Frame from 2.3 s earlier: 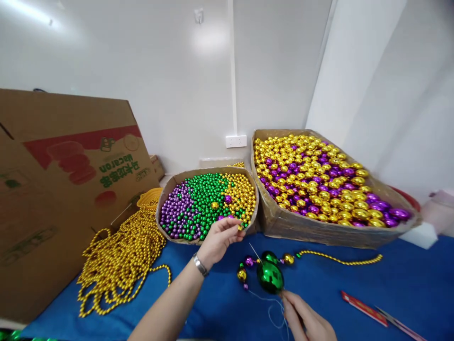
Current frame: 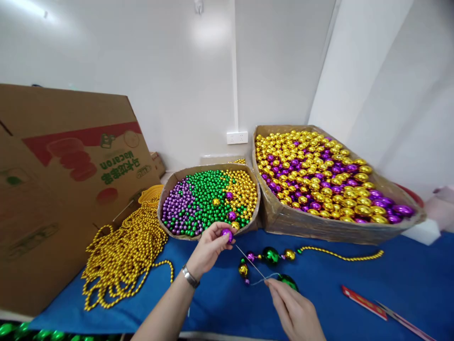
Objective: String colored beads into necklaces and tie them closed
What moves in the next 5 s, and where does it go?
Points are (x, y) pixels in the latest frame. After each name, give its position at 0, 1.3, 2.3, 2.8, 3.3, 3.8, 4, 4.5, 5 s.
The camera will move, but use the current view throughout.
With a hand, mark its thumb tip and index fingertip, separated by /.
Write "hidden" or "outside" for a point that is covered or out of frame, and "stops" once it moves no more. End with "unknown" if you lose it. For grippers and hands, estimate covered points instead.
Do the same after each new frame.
long beading needle: (251, 263) (256, 272) (250, 264) (248, 264) (249, 266) (249, 265) (249, 265) (256, 260) (251, 258)
medium purple bead: (227, 235) (240, 255) (258, 275) (256, 276) (258, 276) (257, 276) (258, 275) (263, 271) (262, 272)
small green bead: hidden hidden hidden (229, 243) (232, 244) (232, 243) (236, 246) (255, 260) (253, 262)
medium gold bead: (236, 225) (236, 225) (236, 225) (236, 225) (236, 225) (236, 225) (236, 225) (235, 225) (232, 234)
left hand: (230, 236)/(231, 228) (247, 260)/(244, 246) (197, 226)/(200, 221) (227, 239)/(231, 237) (229, 239)/(233, 239) (230, 239)/(233, 239) (234, 244)/(237, 242) (245, 231)/(242, 223) (227, 228)/(233, 226)

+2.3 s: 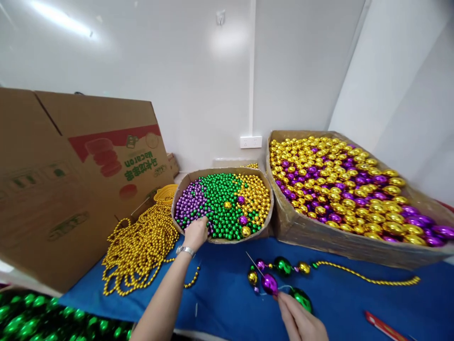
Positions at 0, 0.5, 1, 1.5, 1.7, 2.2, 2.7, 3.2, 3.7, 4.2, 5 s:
long beading needle: (260, 272) (258, 271) (260, 273) (259, 272) (260, 272) (267, 268) (262, 265) (263, 271) (267, 276) stops
medium purple bead: (269, 283) (268, 284) (269, 285) (268, 285) (269, 284) (275, 280) (273, 281) (272, 282) (274, 285) (271, 285) (280, 294)
small green bead: hidden (239, 247) (243, 248) (243, 248) (247, 251) (265, 268) (264, 270) (262, 270) (264, 273) (262, 273) (272, 282)
medium gold bead: (246, 231) (246, 231) (246, 231) (246, 231) (246, 231) (246, 230) (243, 239) (245, 247) (251, 255) (251, 260) (262, 269)
left hand: (208, 227)/(210, 223) (238, 242)/(242, 242) (240, 243)/(244, 244) (241, 243)/(243, 244) (245, 248)/(248, 248) (256, 237)/(253, 228) (239, 232)/(244, 230) (245, 242)/(251, 239) (251, 255)/(252, 246) (254, 260)/(254, 250) (202, 223)/(205, 222)
right hand: (283, 307)/(274, 295) (284, 307)/(274, 296) (284, 308)/(274, 296) (284, 307)/(274, 296) (284, 307)/(274, 295) (288, 305)/(278, 292) (287, 304)/(277, 292) (287, 304)/(278, 292) (290, 303)/(280, 289) (283, 303)/(277, 292) (289, 300)/(282, 284)

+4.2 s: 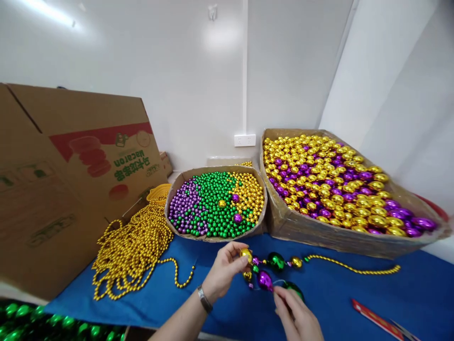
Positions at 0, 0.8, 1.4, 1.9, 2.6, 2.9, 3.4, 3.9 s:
long beading needle: (260, 274) (263, 273) (258, 275) (258, 275) (258, 275) (260, 286) (263, 260) (389, 272)
medium purple bead: (265, 280) (273, 289) (270, 290) (271, 291) (271, 290) (269, 297) hidden hidden
small green bead: (256, 269) (266, 277) (261, 279) (261, 279) (261, 278) (261, 288) hidden hidden
medium gold bead: (245, 257) (256, 265) (251, 266) (250, 268) (251, 267) (254, 279) (268, 298) (295, 311)
small purple bead: hidden hidden hidden (235, 246) (236, 249) (249, 270) (275, 291) (301, 312)
left hand: (249, 257)/(248, 247) (196, 222)/(199, 221) (209, 227)/(211, 223) (233, 242)/(236, 241) (234, 244)/(239, 243) (248, 261)/(249, 265) (264, 257)/(269, 255) (303, 329)/(303, 309)
right hand: (276, 297)/(271, 286) (282, 294)/(275, 279) (280, 295)/(273, 281) (282, 296)/(275, 282) (281, 294)/(275, 281) (274, 300)/(270, 289) (276, 286)/(266, 282) (365, 298)/(349, 294)

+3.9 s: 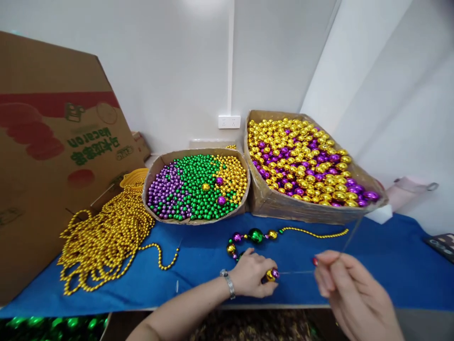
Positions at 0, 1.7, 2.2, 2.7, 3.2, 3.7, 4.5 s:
long beading needle: (351, 237) (326, 233) (305, 238) (250, 251) (236, 268) (236, 270) (242, 267)
partly strung bead necklace: (256, 236) (256, 225) stops
medium gold bead: (271, 275) (230, 272) stops
small purple bead: (276, 275) (241, 277) stops
large green bead: hidden hidden hidden (83, 253) (210, 239) (215, 247) (216, 248)
right hand: (331, 260)/(318, 258) (317, 258)/(308, 253) (302, 263)/(293, 258) (265, 285)/(256, 269) (262, 299)/(250, 285) (260, 295)/(246, 284) (270, 292)/(257, 279)

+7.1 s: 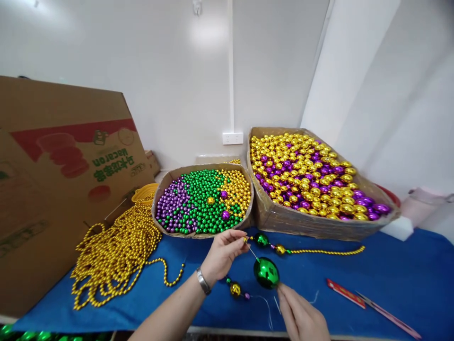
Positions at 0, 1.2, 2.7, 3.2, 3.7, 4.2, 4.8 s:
long beading needle: (262, 266) (260, 249) (247, 264) (251, 266) (254, 251) (252, 254) (250, 255)
large green bead: (267, 273) (265, 276) (258, 299) stops
small gold bead: (245, 240) hidden hidden hidden (269, 295) stops
medium purple bead: (226, 215) (226, 215) (230, 236) (238, 242) (263, 266) (261, 268) (259, 269)
left hand: (244, 240)/(245, 235) (254, 239)/(254, 242) (230, 233)/(227, 228) (244, 247)/(234, 233) (220, 232)/(218, 220) (204, 216)/(206, 212) (222, 218)/(224, 213)
right hand: (284, 298)/(274, 284) (265, 266)/(259, 265) (268, 293)/(261, 286) (264, 288)/(259, 284) (271, 284)/(266, 280) stops

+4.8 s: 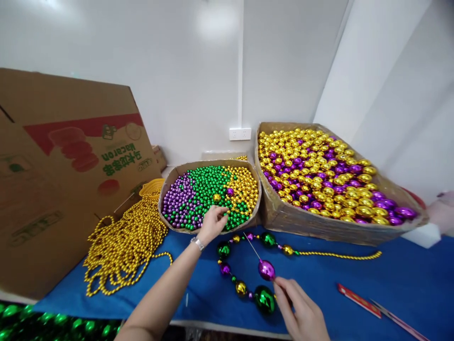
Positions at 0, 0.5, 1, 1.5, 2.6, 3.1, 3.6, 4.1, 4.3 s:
long beading needle: (258, 255) (257, 257) (260, 254) (267, 249) (257, 256) (256, 257) (261, 258) (269, 259) (265, 259)
medium purple bead: (266, 270) (266, 271) (270, 269) (276, 266) (266, 271) (266, 272) (267, 267) (279, 274) (275, 274)
small green bead: (228, 211) (242, 230) (260, 252) (267, 251) (257, 257) (256, 257) (258, 252) (271, 261) (266, 260)
medium gold bead: (217, 198) (217, 198) (217, 198) (218, 190) (241, 228) (242, 230) (250, 242) (263, 249) (258, 249)
left hand: (228, 216)/(231, 211) (241, 227)/(244, 225) (243, 225)/(243, 216) (222, 190)/(223, 189) (237, 220)/(241, 223) (240, 225)/(241, 226) (254, 244)/(250, 234) (202, 218)/(204, 216) (194, 221)/(195, 218)
right hand: (277, 288)/(271, 282) (279, 288)/(271, 281) (281, 286)/(275, 279) (287, 284)/(281, 278) (278, 290)/(271, 283) (277, 291)/(270, 282) (280, 285)/(275, 276) (286, 281)/(283, 268) (282, 280)/(280, 268)

